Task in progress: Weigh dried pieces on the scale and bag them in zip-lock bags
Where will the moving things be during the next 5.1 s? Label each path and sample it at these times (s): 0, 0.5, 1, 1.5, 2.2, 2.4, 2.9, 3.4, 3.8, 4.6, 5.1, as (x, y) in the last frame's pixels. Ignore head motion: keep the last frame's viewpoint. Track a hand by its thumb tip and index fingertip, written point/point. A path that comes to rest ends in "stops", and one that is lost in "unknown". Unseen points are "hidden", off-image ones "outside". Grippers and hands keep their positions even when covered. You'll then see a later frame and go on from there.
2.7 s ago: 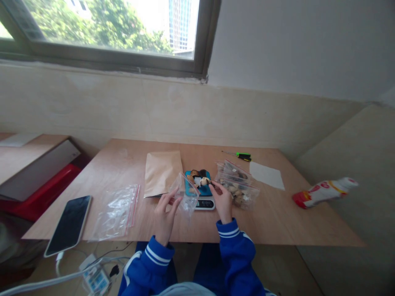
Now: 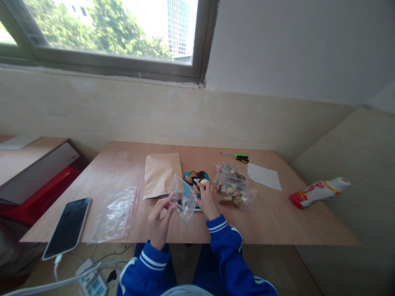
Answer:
clear zip-lock bag: (183, 202) (183, 200) (183, 200) (181, 200) (183, 202) (183, 201) (179, 204) (180, 202) (178, 203) (178, 204) (174, 199)
pale round dried slices: (204, 181) (204, 181) (204, 181) (205, 180) (205, 179) (191, 183) (175, 193) stops
bunch of dark and brown dried slices: (197, 174) (197, 174) (197, 174) (197, 174) (197, 174) (197, 174) (197, 174) (197, 174) (197, 174) (198, 175) (172, 193)
left hand: (174, 205)/(172, 193) (174, 205)/(173, 193) (174, 204)/(173, 193) (174, 203)/(172, 192) (173, 204)/(171, 193) (174, 203)/(172, 192) (170, 204)/(168, 193) (171, 204)/(169, 194) (170, 205)/(168, 194) (171, 205)/(168, 194) (168, 206)/(164, 195)
right hand: (194, 193)/(198, 182) (194, 192)/(197, 187) (194, 192)/(196, 188) (189, 187)/(191, 181) (201, 182)/(203, 177) (192, 183)/(192, 179) (197, 184)/(194, 178) (196, 178)/(199, 179) (196, 176)/(196, 169) (193, 176)/(190, 172) (192, 186)/(188, 178)

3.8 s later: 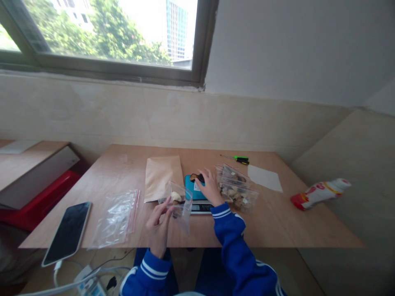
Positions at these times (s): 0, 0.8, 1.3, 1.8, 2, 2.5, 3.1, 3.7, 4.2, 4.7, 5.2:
clear zip-lock bag: (180, 206) (180, 207) (175, 202) (182, 200) (186, 204) (190, 208) (188, 212) (194, 213) (194, 214) (191, 209) (192, 212)
pale round dried slices: (176, 197) (178, 197) (177, 195) (176, 194) (178, 200) (179, 205) (181, 210) (187, 209) stops
bunch of dark and brown dried slices: (198, 177) (199, 178) (173, 196) (185, 195) (188, 199) (193, 207) (195, 211) (203, 212) stops
left hand: (172, 209)/(169, 198) (173, 209)/(170, 197) (170, 209)/(166, 198) (174, 213)/(178, 201) (169, 208)/(166, 196) (180, 208)/(182, 204) (165, 203)/(167, 206) (169, 198)/(172, 206) (169, 198)/(170, 204) (175, 202)/(175, 203) (177, 204)/(177, 206)
right hand: (197, 179)/(197, 172) (195, 179)/(191, 175) (194, 189)/(190, 180) (194, 198)/(191, 186) (202, 197)/(195, 190) (200, 201)/(192, 190) (211, 198)/(208, 203) (221, 198)/(213, 201) (221, 198)/(213, 200) (209, 199)/(206, 200) (208, 202)/(205, 199)

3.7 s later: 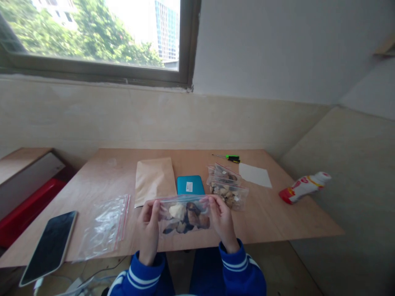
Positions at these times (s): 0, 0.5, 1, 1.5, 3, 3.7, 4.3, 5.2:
clear zip-lock bag: (184, 215) (184, 215) (181, 211) (182, 213) (186, 211) (178, 218) (175, 228) (172, 213)
left hand: (158, 202)/(161, 209) (158, 202)/(160, 207) (164, 205)/(165, 206) (167, 206)/(167, 209) (183, 203)/(181, 200) (178, 209)/(170, 199) (172, 211)/(169, 205) (165, 206)/(164, 205)
right hand: (210, 198)/(203, 201) (210, 198)/(204, 200) (199, 200)/(197, 201) (199, 202)/(196, 200) (190, 197)/(187, 204) (178, 204)/(177, 210) (174, 206)/(173, 206) (176, 210)/(175, 202)

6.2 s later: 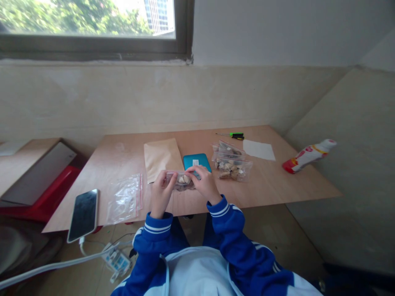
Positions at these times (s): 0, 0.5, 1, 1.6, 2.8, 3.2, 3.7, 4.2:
clear zip-lock bag: (181, 181) (185, 181) (187, 183) (182, 182) (182, 183) (185, 178) (224, 173) (237, 181)
pale round dried slices: hidden hidden hidden (184, 179) (183, 180) (185, 175) (220, 172) (236, 179)
left hand: (177, 175)/(176, 177) (182, 175)/(181, 175) (184, 177)/(184, 176) (174, 175)/(176, 176) (160, 172)/(165, 178) (163, 170)/(170, 175) (170, 172)/(176, 174) (160, 176)/(159, 167)
right hand: (187, 172)/(185, 174) (187, 173)/(186, 173) (190, 172)/(186, 178) (190, 173)/(185, 177) (197, 173)/(195, 176) (200, 166)/(196, 168) (236, 163)/(233, 165) (235, 179)/(251, 176)

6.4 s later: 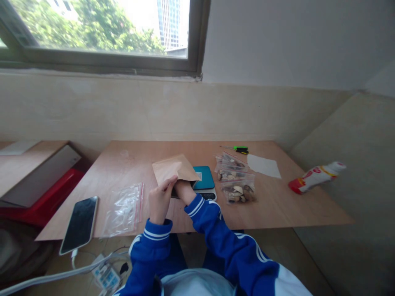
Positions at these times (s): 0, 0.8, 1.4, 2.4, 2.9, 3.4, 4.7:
bunch of mixed dried slices: hidden (177, 178) (182, 174) (198, 176) (202, 176) stops
left hand: (174, 183)/(176, 178) (171, 174)/(174, 171) (172, 169)/(175, 167) (165, 171)/(166, 168) (165, 172)/(165, 169) (169, 174)/(169, 170) (170, 186)/(171, 182)
right hand: (167, 180)/(164, 176) (183, 184)/(169, 185) (188, 176)/(180, 175) (202, 177)/(197, 173) (202, 182)/(201, 174) (206, 172)/(199, 170) unknown

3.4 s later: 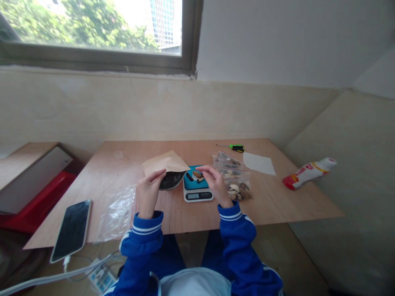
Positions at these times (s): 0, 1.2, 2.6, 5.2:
brown kraft paper pouch: (165, 167) (166, 174) (162, 169) (164, 177)
left hand: (164, 174)/(165, 170) (166, 186)/(167, 182) (158, 179)/(157, 175) (164, 192)/(164, 187)

